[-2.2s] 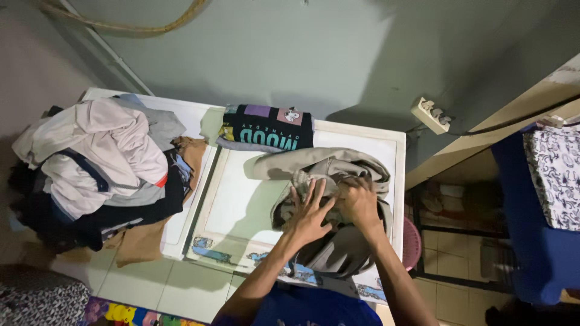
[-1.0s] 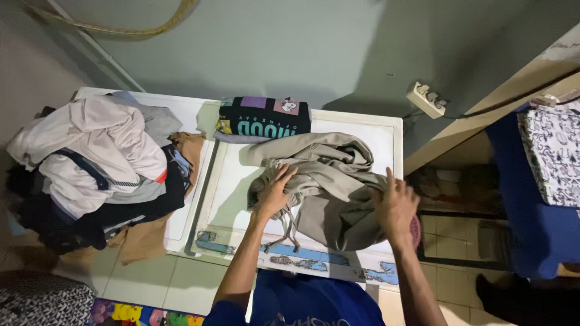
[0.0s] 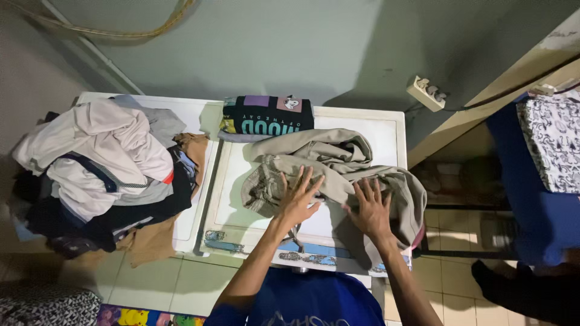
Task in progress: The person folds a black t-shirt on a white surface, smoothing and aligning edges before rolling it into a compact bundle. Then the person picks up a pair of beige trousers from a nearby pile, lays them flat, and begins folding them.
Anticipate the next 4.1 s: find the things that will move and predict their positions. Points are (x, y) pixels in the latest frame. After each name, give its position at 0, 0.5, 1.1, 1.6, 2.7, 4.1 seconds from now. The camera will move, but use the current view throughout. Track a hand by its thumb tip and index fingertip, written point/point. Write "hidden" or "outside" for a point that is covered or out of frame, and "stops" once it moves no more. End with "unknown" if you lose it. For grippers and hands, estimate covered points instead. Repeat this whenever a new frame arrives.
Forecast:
beige drawstring trousers: (333, 181) (329, 186) (330, 182) (330, 178) (342, 184) (334, 167)
left hand: (322, 206)/(324, 176) (306, 202)/(298, 180) (328, 193)/(322, 174) (328, 194)/(327, 180) (323, 191)/(321, 185) (299, 153)/(298, 143)
right hand: (343, 206)/(355, 180) (376, 218)/(371, 206) (356, 186)/(354, 180) (334, 157)/(341, 132) (380, 181)/(387, 176) (395, 165)/(393, 152)

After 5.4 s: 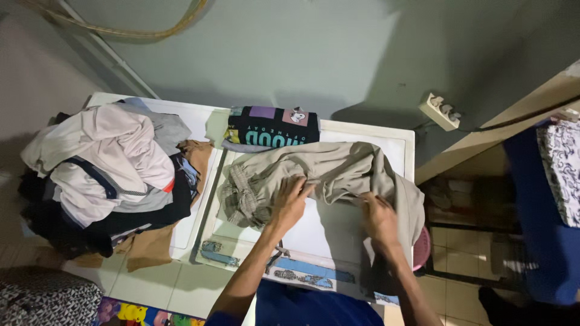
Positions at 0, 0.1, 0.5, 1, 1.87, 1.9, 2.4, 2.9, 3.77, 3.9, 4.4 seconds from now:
beige drawstring trousers: (330, 174) (329, 174) (329, 176) (328, 176) (326, 183) (326, 183) (326, 192) (322, 203) (310, 200) stops
left hand: (299, 199)/(311, 188) (295, 195)/(304, 183) (282, 185)/(287, 174) (309, 207)/(313, 196) (283, 197)/(282, 192) (281, 197)/(280, 192) (330, 216)/(327, 199) (323, 240)/(317, 199) (346, 238)/(351, 197) (349, 240)/(352, 197) (351, 239)/(352, 197)
right hand: (364, 200)/(363, 197) (373, 199)/(370, 195) (386, 189)/(389, 183) (344, 212)/(348, 193) (355, 215)/(360, 199) (355, 218)/(360, 200) (349, 237)/(346, 227) (373, 228)/(384, 208) (402, 188)/(401, 184) (399, 186)/(400, 179) (388, 191)/(387, 184)

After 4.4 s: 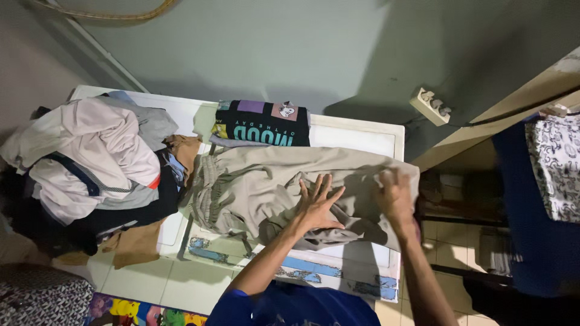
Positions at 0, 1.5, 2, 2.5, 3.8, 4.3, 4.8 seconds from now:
beige drawstring trousers: (301, 192) (310, 204) (304, 201) (303, 197) (308, 194) (301, 195) (307, 195)
left hand: (341, 231)/(343, 189) (268, 212)/(271, 209) (231, 206)/(223, 194) (236, 205)/(220, 190) (227, 202)/(215, 188) (223, 197)/(217, 191) (225, 203)/(217, 189)
right hand: (378, 183)/(377, 176) (316, 224)/(316, 206) (251, 208)/(247, 199) (243, 185)/(240, 175) (234, 158)/(233, 148) (229, 149)/(234, 138) (233, 148)/(238, 140)

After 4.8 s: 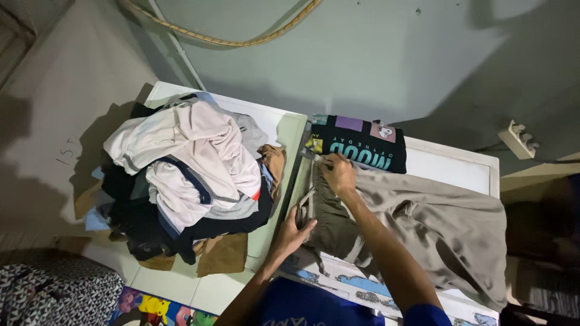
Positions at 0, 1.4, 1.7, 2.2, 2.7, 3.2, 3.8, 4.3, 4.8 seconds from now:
beige drawstring trousers: (404, 225) (392, 224) (390, 226) (392, 221) (397, 219) (393, 219) (392, 221) (398, 223) (394, 220)
left hand: (314, 223)/(298, 206) (349, 238)/(348, 206) (347, 246)/(345, 204) (350, 242)/(341, 205) (367, 228)/(360, 199) (388, 236)/(376, 208) (388, 242)/(374, 209) (378, 257)/(374, 212) (389, 241)/(384, 209)
right hand: (322, 166)/(327, 158) (380, 231)/(395, 214) (401, 239)/(423, 226) (408, 234)/(425, 219) (433, 238)/(439, 231) (457, 263)/(460, 249) (490, 258)/(486, 251) (495, 244)/(499, 244) (437, 249)/(440, 247)

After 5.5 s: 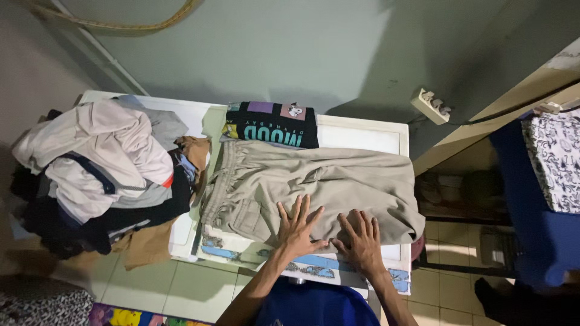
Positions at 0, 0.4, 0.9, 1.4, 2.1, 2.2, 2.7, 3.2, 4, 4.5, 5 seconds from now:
beige drawstring trousers: (313, 194) (315, 199) (314, 194) (318, 195) (317, 202) (317, 203) stops
left hand: (327, 244)/(322, 206) (328, 250)/(323, 212) (326, 231)/(322, 206) (326, 215)/(318, 179) (329, 206)/(321, 179) (327, 191)/(324, 176) (330, 195)/(324, 158) (323, 187)/(321, 162) (329, 196)/(324, 160) (331, 197)/(323, 164) (326, 191)/(316, 159)
right hand: (334, 241)/(342, 214) (337, 246)/(345, 218) (345, 228)/(353, 217) (333, 220)/(343, 193) (345, 214)/(349, 200) (358, 196)/(360, 194) (350, 198)/(362, 161) (360, 176)/(367, 163) (367, 188)/(368, 159) (367, 194)/(372, 169) (343, 190)/(357, 160)

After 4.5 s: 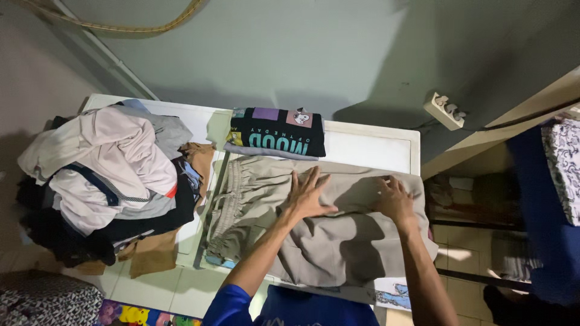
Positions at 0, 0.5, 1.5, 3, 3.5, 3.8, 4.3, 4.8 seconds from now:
left hand: (334, 209)/(328, 176) (330, 203)/(320, 170) (303, 201)/(290, 160) (320, 204)/(312, 171) (336, 196)/(335, 189) (335, 193)/(335, 191) (338, 211)/(339, 191) (337, 211)/(339, 188)
right hand: (373, 207)/(378, 180) (347, 203)/(363, 171) (354, 208)/(366, 174) (346, 204)/(352, 190) (353, 213)/(357, 207) (360, 207)/(363, 197) (367, 199)/(367, 187) (363, 200)/(366, 181)

